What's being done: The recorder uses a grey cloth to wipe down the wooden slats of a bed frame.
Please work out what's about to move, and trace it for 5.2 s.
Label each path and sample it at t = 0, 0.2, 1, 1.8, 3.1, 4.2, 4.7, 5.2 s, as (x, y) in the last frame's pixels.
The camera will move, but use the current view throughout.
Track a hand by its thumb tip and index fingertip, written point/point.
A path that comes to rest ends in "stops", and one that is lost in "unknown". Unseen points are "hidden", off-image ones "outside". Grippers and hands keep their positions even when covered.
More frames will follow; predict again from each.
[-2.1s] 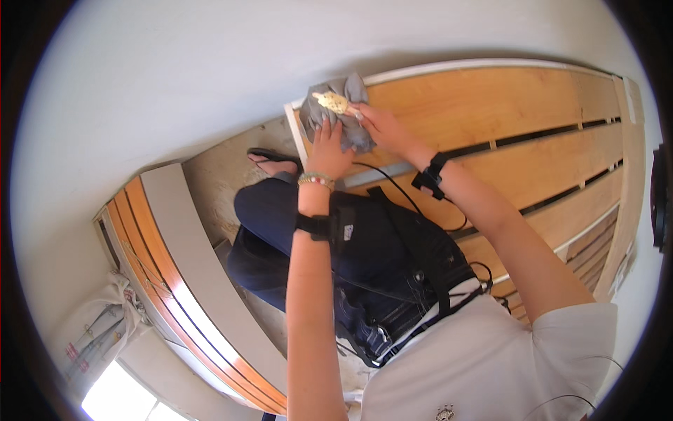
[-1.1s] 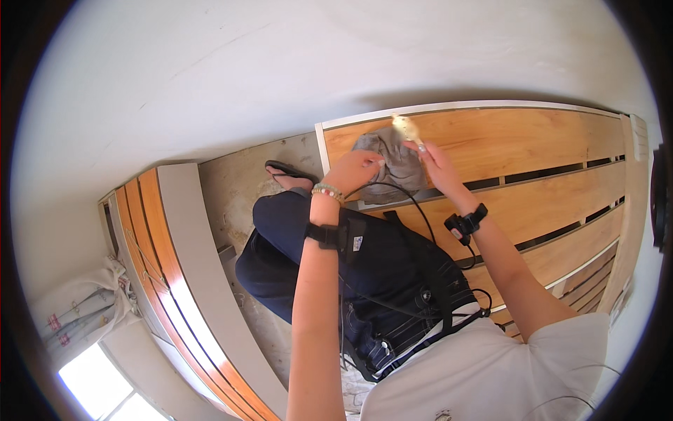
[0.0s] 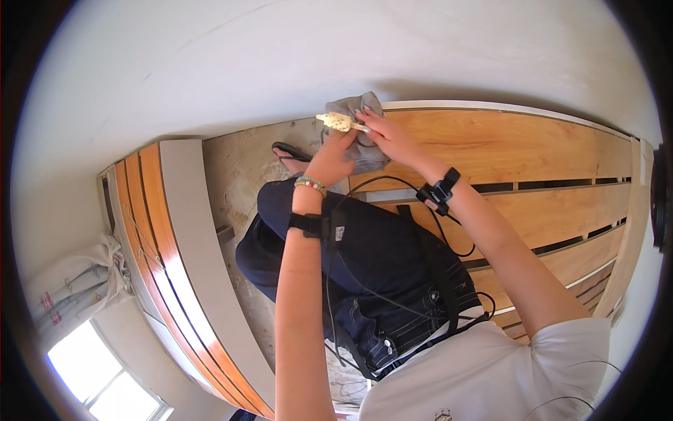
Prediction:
grey cloth: (355, 131) (381, 132) (368, 119) (373, 145) (379, 143) (407, 137) (461, 159) (438, 148)
partly eaten ice cream on a stick: (338, 121) (372, 117) (343, 115) (462, 177) outside (399, 117) (480, 150) (442, 116)
left hand: (352, 158)/(356, 126) (384, 168)/(395, 138) (358, 141)/(368, 113) (372, 182)/(390, 159) (378, 174)/(391, 151) (390, 146)/(397, 122) (452, 178)/(464, 151) (417, 156)/(426, 127)
right hand: (367, 131)/(357, 117) (400, 134)/(390, 124) (372, 127)/(380, 138) (504, 178)/(491, 201) (481, 315)/(493, 324) (415, 131)/(410, 115) (482, 168)/(480, 158) (450, 139)/(449, 124)

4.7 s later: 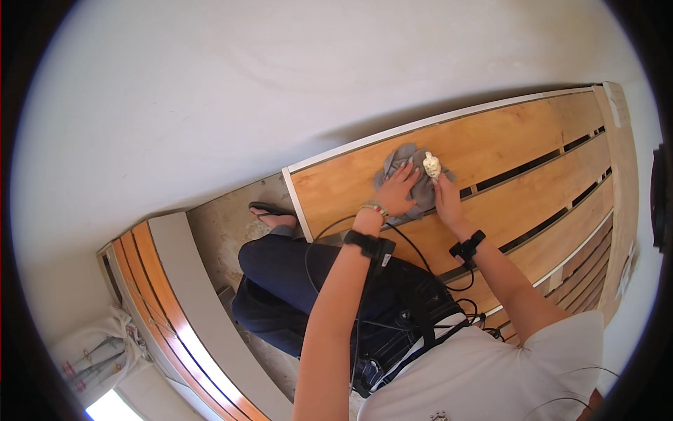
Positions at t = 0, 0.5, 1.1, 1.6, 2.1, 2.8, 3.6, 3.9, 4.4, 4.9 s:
grey cloth: (412, 181) (386, 179) (429, 164) (400, 157) (462, 153) (395, 178) (422, 164) (436, 164) stops
partly eaten ice cream on a stick: (431, 166) (384, 147) (447, 143) (414, 127) (496, 132) (403, 146) (439, 135) (445, 140) (391, 150) (381, 162)
left hand: (411, 201)/(416, 172) (371, 191)/(373, 162) (417, 177)/(426, 147) (403, 182)/(389, 141) (465, 179)/(468, 140) (391, 200)/(388, 161) (412, 196)/(409, 165) (445, 179)/(434, 157) (403, 190)/(405, 179) (391, 184)/(392, 179)
right hand: (437, 182)/(434, 174) (397, 167)/(393, 153) (448, 165)/(441, 153) (416, 151)/(407, 141) (485, 155)/(480, 143) (409, 173)/(404, 159) (443, 161)/(438, 150) (446, 171)/(437, 168) (395, 190)/(387, 188) (387, 191)/(382, 193)

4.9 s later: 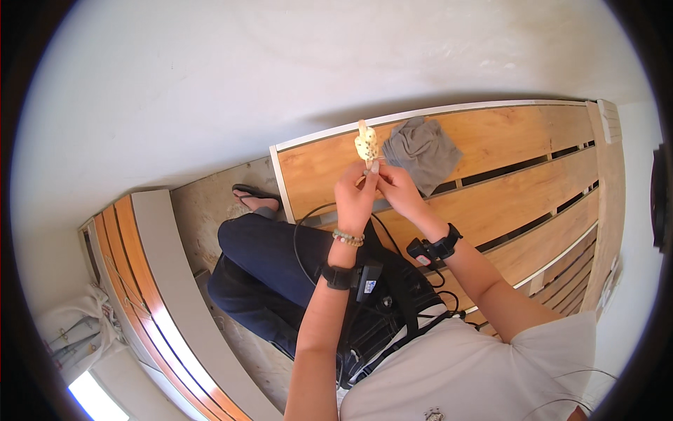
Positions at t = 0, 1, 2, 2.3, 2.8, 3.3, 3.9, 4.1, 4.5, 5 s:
grey cloth: (422, 154) (422, 150) (379, 144) (387, 143) (457, 126) (473, 140) (401, 149) (359, 145) (318, 149) (451, 157)
partly eaten ice cream on a stick: (367, 145) (385, 145) (375, 135) (392, 136) (475, 131) (485, 139) (377, 135) (334, 131) (305, 147) (445, 162)
left hand: (375, 167)/(376, 162) (374, 173)/(375, 166) (372, 163)/(378, 163) (389, 164)/(395, 165) (462, 152)/(462, 150) (471, 159)/(468, 160) (384, 167)/(395, 168) (343, 158)/(354, 156) (317, 178)/(326, 173) (431, 187)/(438, 190)
right hand: (371, 175)/(365, 177) (390, 162)/(393, 136) (365, 156)/(358, 135) (376, 150)/(370, 132) (444, 132)/(447, 112) (453, 139)/(470, 123) (379, 163)/(388, 136) (338, 160)/(338, 132) (308, 183)/(300, 154) (438, 187)/(436, 161)

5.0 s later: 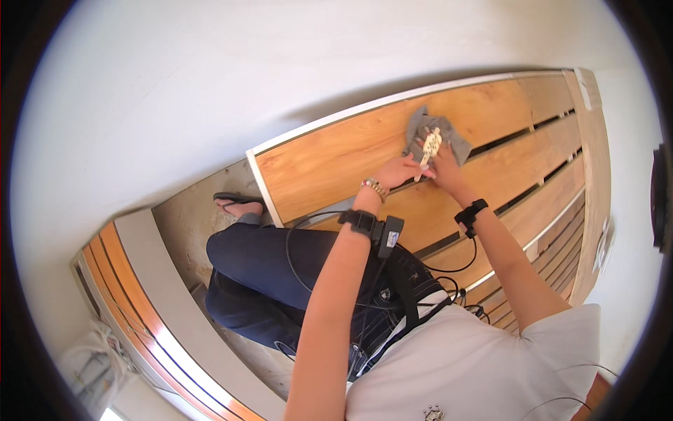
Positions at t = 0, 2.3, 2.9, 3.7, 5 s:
grey cloth: (436, 140) (229, 243) (311, 420) outside (372, 300)
partly eaten ice cream on a stick: (431, 145) (89, 360) hidden hidden (390, 292)
left hand: (420, 172)/(426, 174) (103, 392)/(114, 398) unknown
right hand: (425, 171)/(421, 145) (221, 235)/(214, 209) (312, 419)/(328, 410) outside (338, 318)/(340, 308)

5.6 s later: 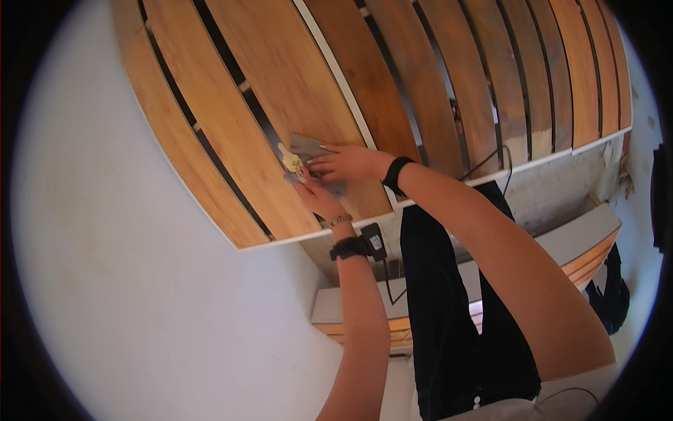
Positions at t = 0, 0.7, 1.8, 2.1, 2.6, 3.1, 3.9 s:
grey cloth: (313, 163) (425, 160) (373, 125) (343, 51) (439, 81) (393, 166) (422, 159)
partly eaten ice cream on a stick: (292, 162) (372, 133) (335, 123) (330, 24) (493, 83) (434, 173) (480, 153)
left hand: (305, 179)/(304, 170) (380, 156)/(385, 142) (349, 144)/(354, 125) (334, 47)/(343, 40) (480, 105)/(482, 94) (425, 195)/(424, 175) (458, 180)/(461, 169)
right hand: (337, 175)/(326, 179) (450, 181)/(440, 175) (383, 149)/(366, 146) (374, 60)/(351, 56) (473, 114)/(466, 93) (419, 191)/(409, 179) (427, 182)/(415, 162)

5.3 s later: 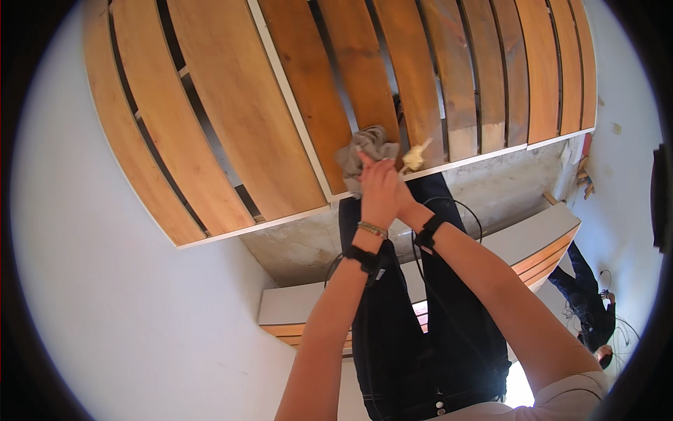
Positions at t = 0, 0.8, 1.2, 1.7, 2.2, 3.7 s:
grey cloth: (366, 158) (404, 133) (444, 108) (378, 156) (479, 126) (504, 145)
partly eaten ice cream on a stick: (413, 158) (445, 109) (491, 106) (388, 156) (492, 104) (471, 136)
left hand: (394, 182)/(396, 166) (449, 133)/(441, 126) (485, 131)/(483, 127) (395, 180)/(389, 173) (501, 122)/(496, 116) (486, 158)/(473, 146)
right hand: (364, 183)/(360, 156) (434, 147)/(424, 134) (442, 151)/(436, 138) (396, 191)/(387, 180) (503, 150)/(496, 140) (514, 176)/(507, 162)

